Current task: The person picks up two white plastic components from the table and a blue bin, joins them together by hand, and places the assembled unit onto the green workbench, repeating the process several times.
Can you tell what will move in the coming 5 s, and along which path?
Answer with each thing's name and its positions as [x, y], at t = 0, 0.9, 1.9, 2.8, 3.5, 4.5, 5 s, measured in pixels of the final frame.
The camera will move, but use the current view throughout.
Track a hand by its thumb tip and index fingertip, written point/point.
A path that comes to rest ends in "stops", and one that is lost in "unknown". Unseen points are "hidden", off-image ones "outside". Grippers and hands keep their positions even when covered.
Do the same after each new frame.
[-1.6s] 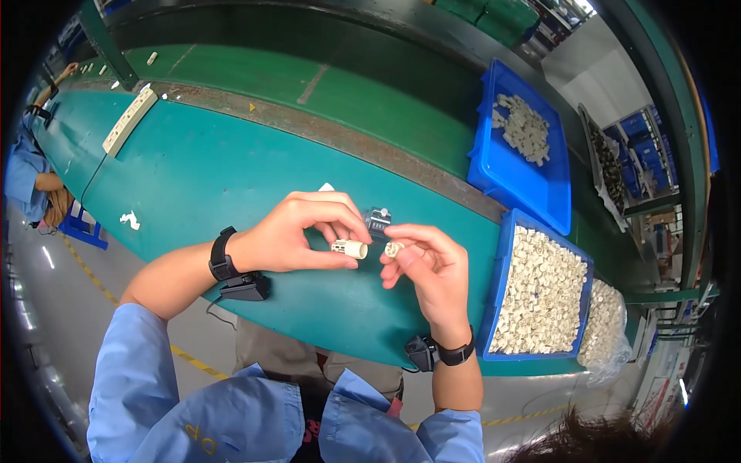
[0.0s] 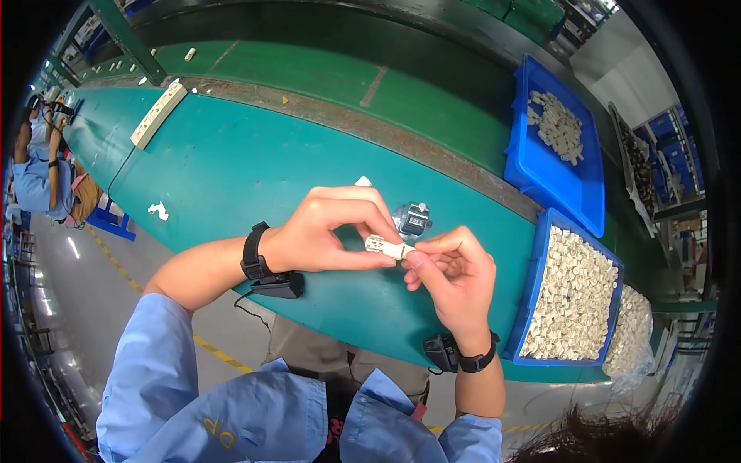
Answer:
white plastic socket housing: [384, 247] [387, 245] [559, 157] [559, 157] hidden hidden hidden
white plastic socket housing: [362, 183] [362, 183] hidden [359, 189] [376, 221] [381, 238] [381, 239]
small white plastic insert: hidden hidden hidden [537, 292] [453, 260] [424, 261] [419, 252]
left hand: [386, 262]/[390, 240] [387, 266]/[396, 241] [380, 234]/[415, 190] [357, 195]/[375, 177] [385, 236]/[398, 212] [387, 250]/[402, 228] [388, 251]/[403, 233]
right hand: [412, 254]/[422, 249] [405, 246]/[414, 237] [545, 309]/[551, 300] [539, 301]/[545, 286] [454, 261]/[449, 247] [421, 269]/[424, 245] [417, 266]/[421, 238]

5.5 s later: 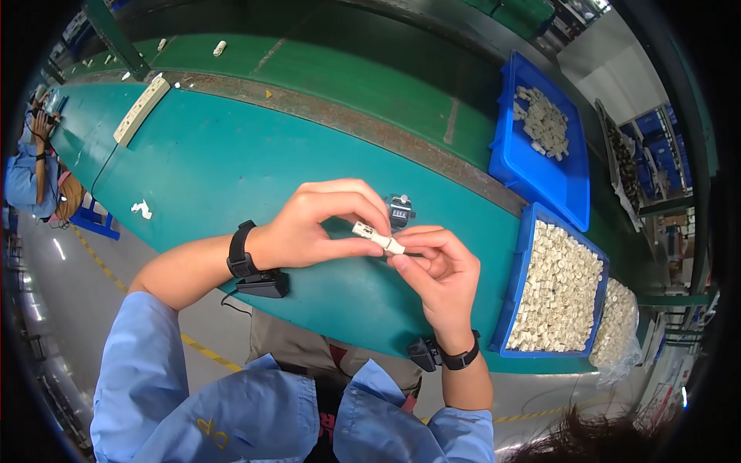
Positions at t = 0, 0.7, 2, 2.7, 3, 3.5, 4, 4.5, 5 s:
white plastic socket housing: [372, 235] [370, 238] [370, 239] [368, 243] [367, 245] [366, 248] stops
left hand: [376, 254]/[379, 236] [372, 255]/[382, 219] [374, 255]/[379, 222] [373, 260]/[373, 229] [374, 264]/[372, 234] [368, 264]/[372, 235] [371, 267]/[370, 237] [372, 269]/[366, 245] [374, 269]/[363, 249]
right hand: [396, 259]/[403, 237] [396, 260]/[406, 244] [394, 260]/[402, 245] [391, 262]/[398, 248] [391, 265]/[399, 252] [394, 269]/[403, 254] [388, 268]/[397, 255] [394, 270]/[403, 259] [393, 272]/[405, 261]

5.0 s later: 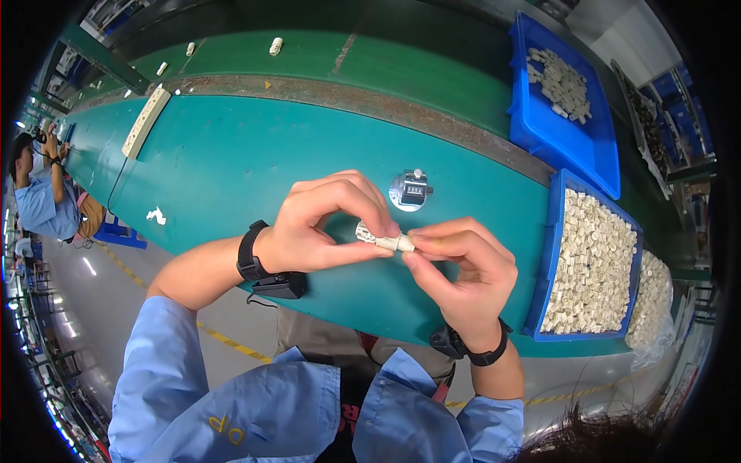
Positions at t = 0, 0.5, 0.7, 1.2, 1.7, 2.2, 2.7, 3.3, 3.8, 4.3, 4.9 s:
white plastic socket housing: [377, 237] [378, 245] [381, 249] [453, 206] hidden hidden hidden hidden hidden hidden hidden
small white plastic insert: [405, 243] [402, 251] [401, 254] [468, 208] hidden hidden hidden hidden hidden hidden hidden
white plastic socket housing: [276, 46] [276, 46] [276, 46] [276, 46] [276, 46] [276, 46] [276, 46] hidden hidden [382, 180] [385, 203]
small white plastic insert: hidden hidden hidden hidden hidden hidden hidden hidden hidden [464, 188] [443, 197]
left hand: [388, 254]/[372, 233] [386, 260]/[368, 239] [389, 263]/[367, 244] [388, 233]/[414, 172] [387, 225]/[428, 171] [262, 56]/[246, 35] [257, 31]/[240, 38] [357, 86]/[352, 76] [329, 134]/[341, 123] [391, 191]/[407, 158] [389, 222]/[393, 199]
right hand: [410, 256]/[421, 243] [403, 258]/[414, 248] [405, 261]/[413, 244] [473, 222]/[483, 196] [592, 203]/[597, 197] [562, 260]/[571, 237] [557, 261]/[568, 238] [578, 254]/[576, 246] [594, 246]/[592, 237] [458, 192]/[453, 177] [442, 198]/[443, 185]

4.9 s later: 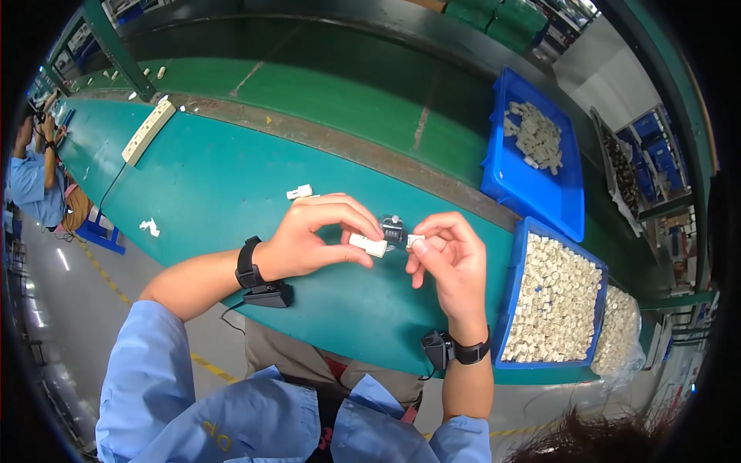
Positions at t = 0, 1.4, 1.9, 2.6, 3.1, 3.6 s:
white plastic socket housing: [368, 244] [363, 241] [362, 246] [367, 258] [517, 141] [527, 162]
small white plastic insert: [416, 241] [388, 247] [385, 252] [382, 259] hidden hidden
left hand: [368, 259]/[373, 240] [363, 257]/[360, 221] [366, 261]/[352, 233] [366, 273]/[347, 249] [352, 200]/[354, 169] [306, 204]/[316, 174]
right hand: [415, 242]/[417, 231] [388, 256]/[395, 242] [384, 260]/[391, 246] [378, 267]/[385, 245] [512, 191]/[505, 174] [396, 210]/[406, 192]

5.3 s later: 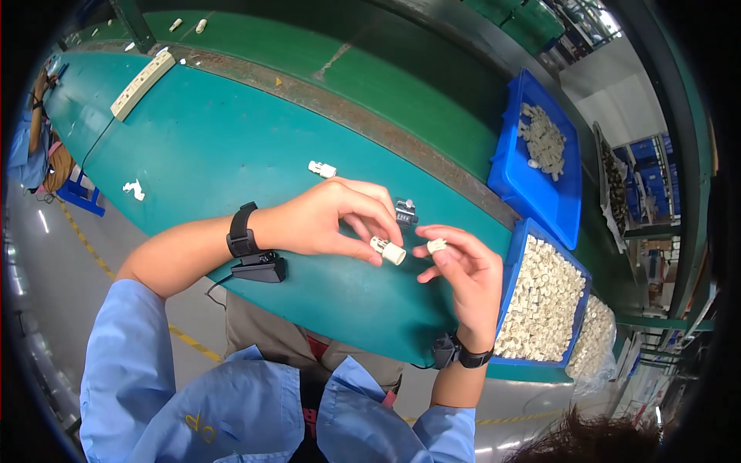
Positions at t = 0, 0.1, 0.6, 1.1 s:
small white plastic insert: [437, 245] [440, 244] [411, 254] [402, 252]
left hand: [377, 265]/[398, 248] [376, 264]/[395, 246] [380, 254]/[385, 236] [372, 259]/[373, 240]
right hand: [436, 248]/[427, 228] [437, 249]/[430, 225] [408, 262]/[415, 244] [401, 262]/[409, 248]

